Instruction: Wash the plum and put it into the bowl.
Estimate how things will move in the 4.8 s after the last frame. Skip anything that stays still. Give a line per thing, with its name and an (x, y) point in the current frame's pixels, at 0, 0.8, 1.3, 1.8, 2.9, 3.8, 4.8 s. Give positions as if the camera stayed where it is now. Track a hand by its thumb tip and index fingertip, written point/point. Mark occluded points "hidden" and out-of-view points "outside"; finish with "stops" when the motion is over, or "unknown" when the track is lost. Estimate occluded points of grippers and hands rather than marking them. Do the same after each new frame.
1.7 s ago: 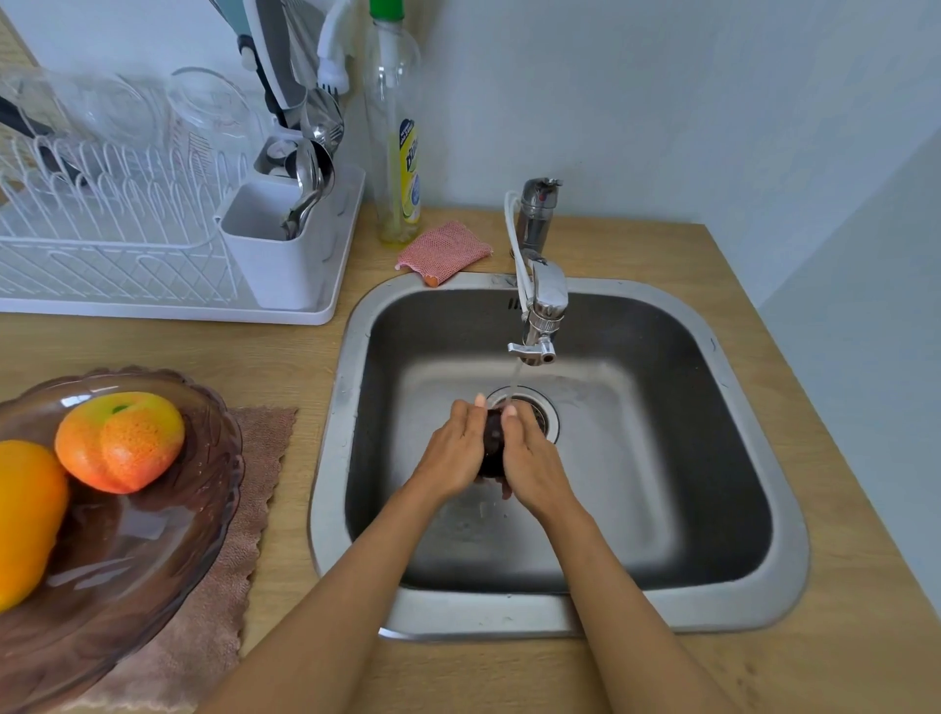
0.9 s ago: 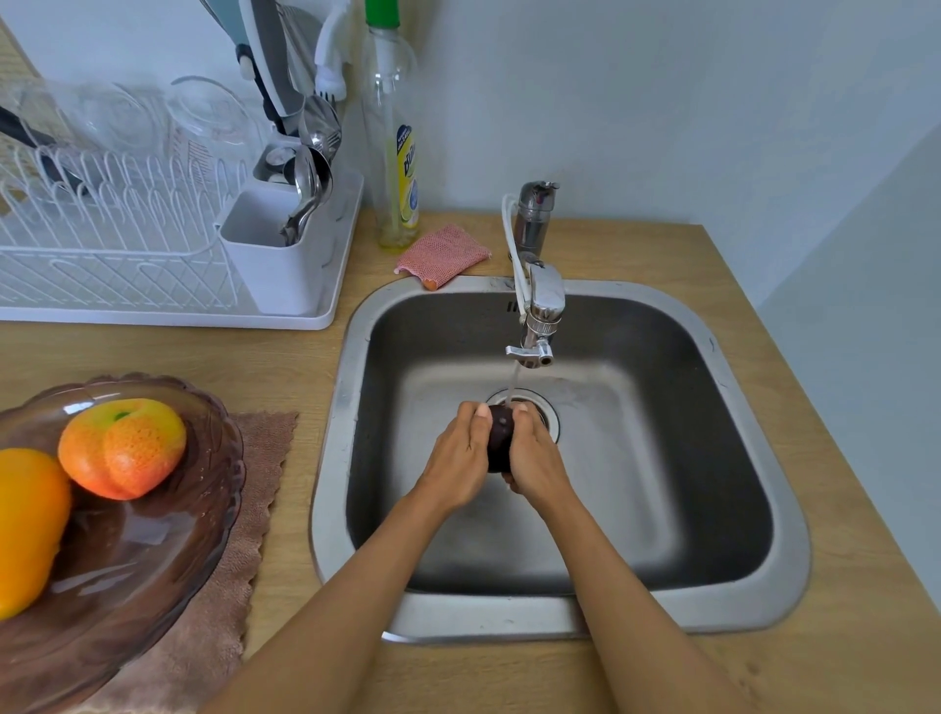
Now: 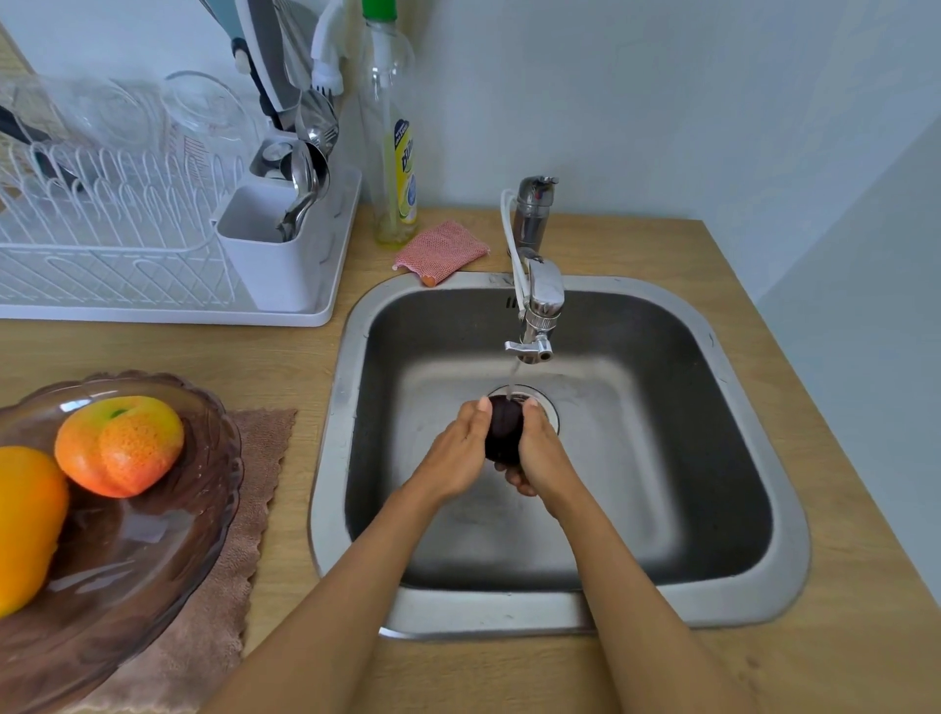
left hand: (486, 395)/(496, 407) (482, 399)/(478, 418) (488, 401)/(493, 426) (487, 396)/(499, 407) (467, 404)/(493, 424) (497, 401)/(502, 392) (488, 400)/(507, 389)
right hand: (531, 401)/(499, 430) (512, 402)/(491, 429) (537, 400)/(512, 424) (531, 405)/(518, 423) (522, 392)/(512, 405) (540, 405)/(517, 417) (516, 445)/(503, 454)

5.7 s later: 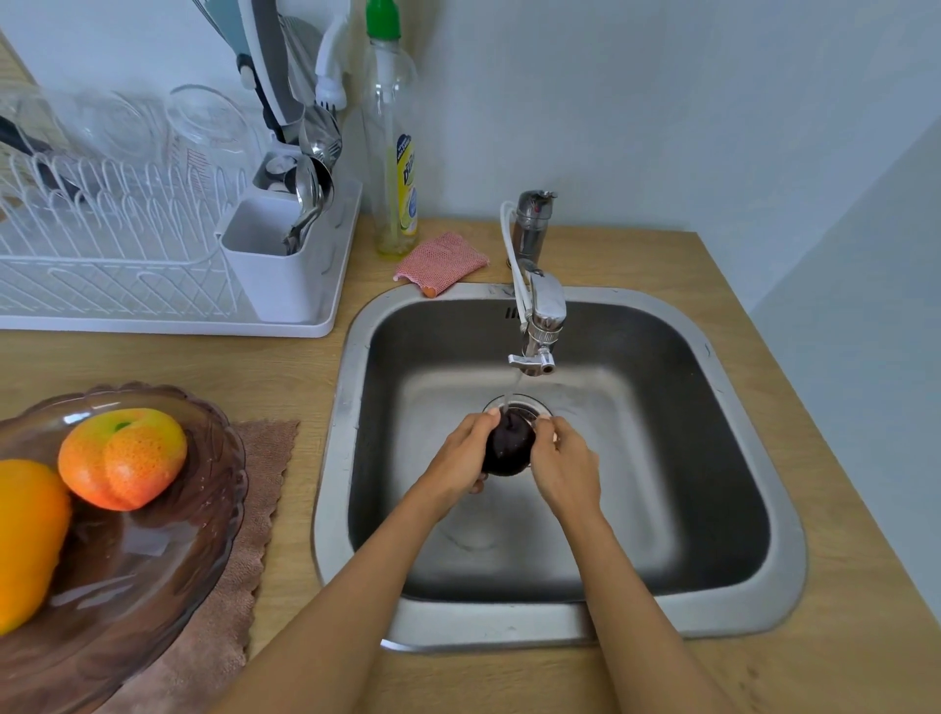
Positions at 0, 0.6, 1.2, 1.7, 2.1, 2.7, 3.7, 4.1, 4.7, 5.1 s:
dark purple plum: (507, 443) (506, 445) (509, 448) (506, 447) (501, 444) (503, 464) (486, 479) (313, 440) (118, 545) (116, 549)
left hand: (493, 408)/(506, 427) (489, 409)/(504, 430) (492, 412)/(507, 433) (488, 414)/(502, 433) (484, 409)/(494, 430) (477, 429)/(496, 464) (454, 465)/(464, 460) (246, 459)/(263, 428) (37, 612)/(44, 557) (52, 611)/(30, 564)
right hand: (548, 419)/(533, 426) (569, 197)/(550, 221) (546, 222)/(534, 226) (567, 280)/(555, 292) (530, 425)/(523, 427) (529, 436)/(513, 443) (506, 487)/(513, 464) (345, 447)/(364, 414) (148, 526)/(178, 488) (147, 524)/(177, 490)

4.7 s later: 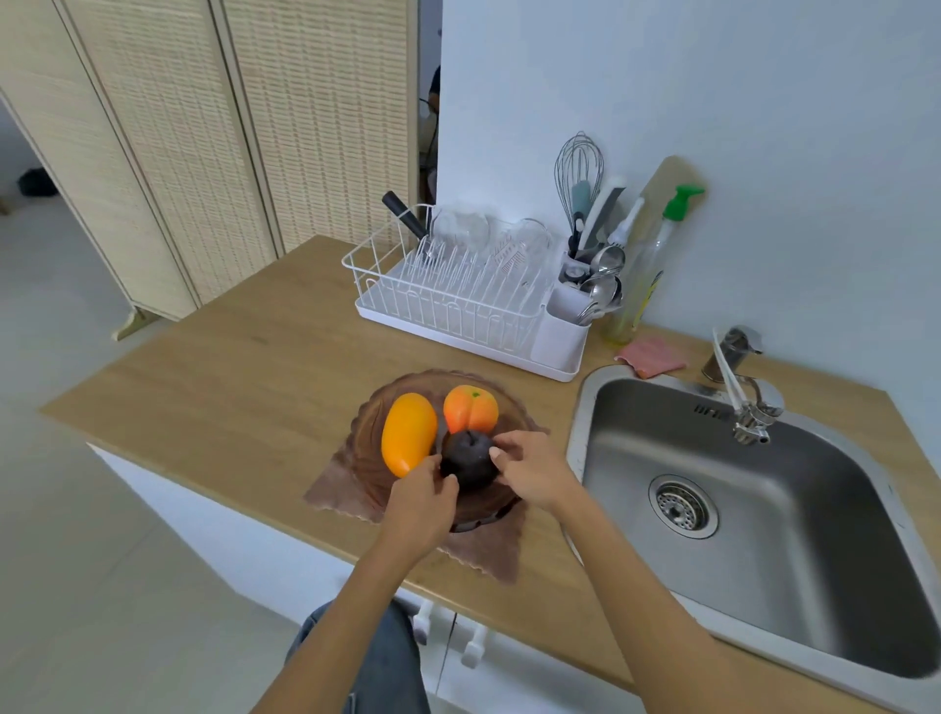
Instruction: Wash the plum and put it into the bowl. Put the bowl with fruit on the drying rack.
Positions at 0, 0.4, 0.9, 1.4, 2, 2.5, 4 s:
dark purple plum: (469, 458) (463, 461) (468, 463) (469, 464) (469, 464) (467, 443) (484, 265)
brown glass fruit bowl: (443, 448) (443, 448) (443, 448) (443, 448) (443, 451) (437, 432) (466, 256)
left hand: (451, 470)/(440, 448) (451, 474)/(428, 450) (449, 474)/(445, 463) (383, 394)/(383, 387) (362, 414)/(343, 421) (352, 414)/(360, 417) (403, 237)/(408, 239)
right hand: (488, 453)/(492, 441) (484, 452)/(487, 443) (499, 452)/(499, 439) (547, 451)/(543, 457) (530, 476)/(524, 457) (531, 442)/(521, 422) (525, 271)/(519, 266)

